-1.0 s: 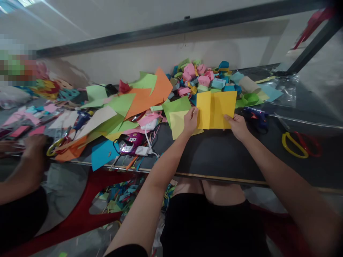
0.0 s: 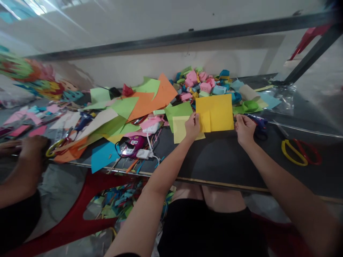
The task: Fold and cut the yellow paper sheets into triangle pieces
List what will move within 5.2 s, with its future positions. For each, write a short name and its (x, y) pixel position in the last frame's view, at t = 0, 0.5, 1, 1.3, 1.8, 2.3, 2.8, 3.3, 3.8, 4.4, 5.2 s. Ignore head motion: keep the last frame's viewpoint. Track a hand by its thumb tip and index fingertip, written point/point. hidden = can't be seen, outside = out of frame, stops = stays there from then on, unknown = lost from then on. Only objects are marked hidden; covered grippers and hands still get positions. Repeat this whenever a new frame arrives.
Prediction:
bright yellow paper sheet: (215, 114) (216, 112) (217, 115) (217, 116) (220, 121) (219, 123) (214, 118) (214, 117) (219, 114) (226, 110) (231, 100)
left hand: (198, 110)/(199, 115) (199, 110)/(200, 117) (200, 110)/(199, 120) (200, 111)/(198, 121) (203, 113)/(199, 123) (203, 113)/(200, 123) (198, 112)/(197, 120) (199, 110)/(197, 120) (207, 120)/(203, 125) (206, 122)/(203, 124) (212, 118)/(210, 121)
right hand: (237, 112)/(235, 117) (246, 114)/(237, 127) (235, 115)/(237, 128) (232, 116)/(236, 128) (231, 119)/(232, 126) (230, 120)/(229, 123) (225, 121)/(224, 124) (225, 119)/(225, 126) (232, 117)/(229, 120) (239, 114)/(236, 117) (220, 125)/(219, 127)

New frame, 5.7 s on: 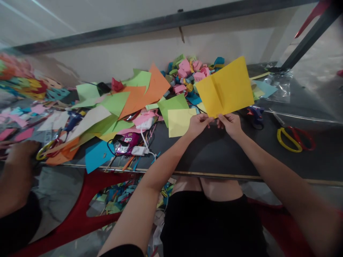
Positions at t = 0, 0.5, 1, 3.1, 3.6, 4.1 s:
bright yellow paper sheet: (225, 89) (217, 95) (219, 93) (212, 92) (199, 101) (213, 96)
left hand: (213, 117)/(210, 119) (214, 116)/(208, 122) (216, 115)/(208, 124) (201, 103)/(198, 110) (197, 101)/(198, 108) (209, 112)/(202, 102)

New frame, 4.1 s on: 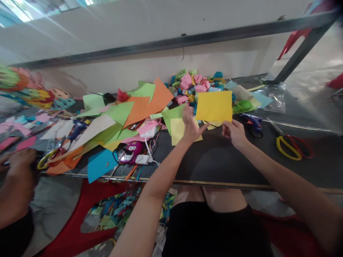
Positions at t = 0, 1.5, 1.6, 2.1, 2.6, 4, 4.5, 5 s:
bright yellow paper sheet: (214, 107) (219, 123) (219, 123) (213, 124) (229, 137) (206, 145) (212, 137) (222, 145)
left hand: (212, 122)/(205, 112) (217, 130)/(219, 129) (216, 129)/(218, 128) (205, 120)/(207, 118) (219, 129)/(221, 133) (201, 130)/(201, 131) (207, 126)/(206, 127) (215, 132)/(212, 131)
right hand: (221, 121)/(224, 126) (224, 129)/(226, 134) (225, 129)/(226, 133) (257, 117)/(258, 109) unknown

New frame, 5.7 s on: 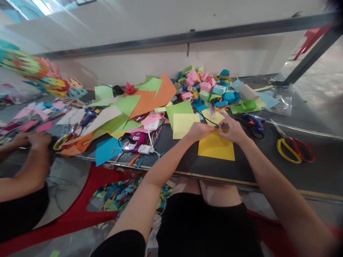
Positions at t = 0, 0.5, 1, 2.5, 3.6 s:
bright yellow paper sheet: (217, 145) (216, 149) (215, 146) (213, 142) (213, 125)
left hand: (214, 130)/(214, 131) (215, 133)/(215, 133) (215, 132)/(214, 131) (212, 128)/(212, 127) (202, 115)/(201, 112)
right hand: (219, 130)/(217, 112) (219, 133)/(217, 121) (218, 132)/(224, 122) (226, 130)/(229, 124) (219, 122)/(220, 117)

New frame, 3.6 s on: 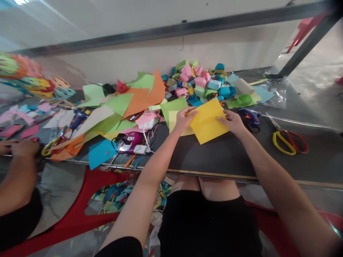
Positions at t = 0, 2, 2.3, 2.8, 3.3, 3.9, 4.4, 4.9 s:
bright yellow paper sheet: (209, 121) (216, 110) (216, 111) (214, 114) (216, 125) (220, 138) stops
right hand: (216, 117)/(216, 112) (228, 110)/(230, 111) (229, 112)/(229, 112) (230, 110)/(243, 98) unknown

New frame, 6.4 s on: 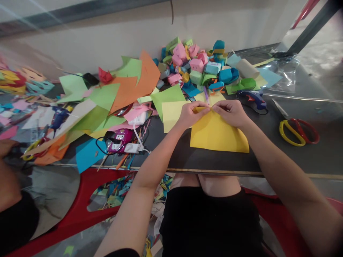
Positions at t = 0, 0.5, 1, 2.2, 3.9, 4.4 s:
bright yellow paper sheet: (219, 132) (218, 133) (217, 131) (213, 123) (213, 119) (215, 125)
left hand: (212, 108)/(208, 109) (204, 110)/(194, 118) (203, 106)/(199, 113) (194, 102)/(192, 108) (190, 99)/(186, 111) (197, 103)/(193, 103)
right hand: (211, 107)/(217, 114) (210, 113)/(224, 117) (212, 110)/(226, 115) (226, 101)/(230, 104) (233, 97)/(239, 110) (224, 103)/(227, 107)

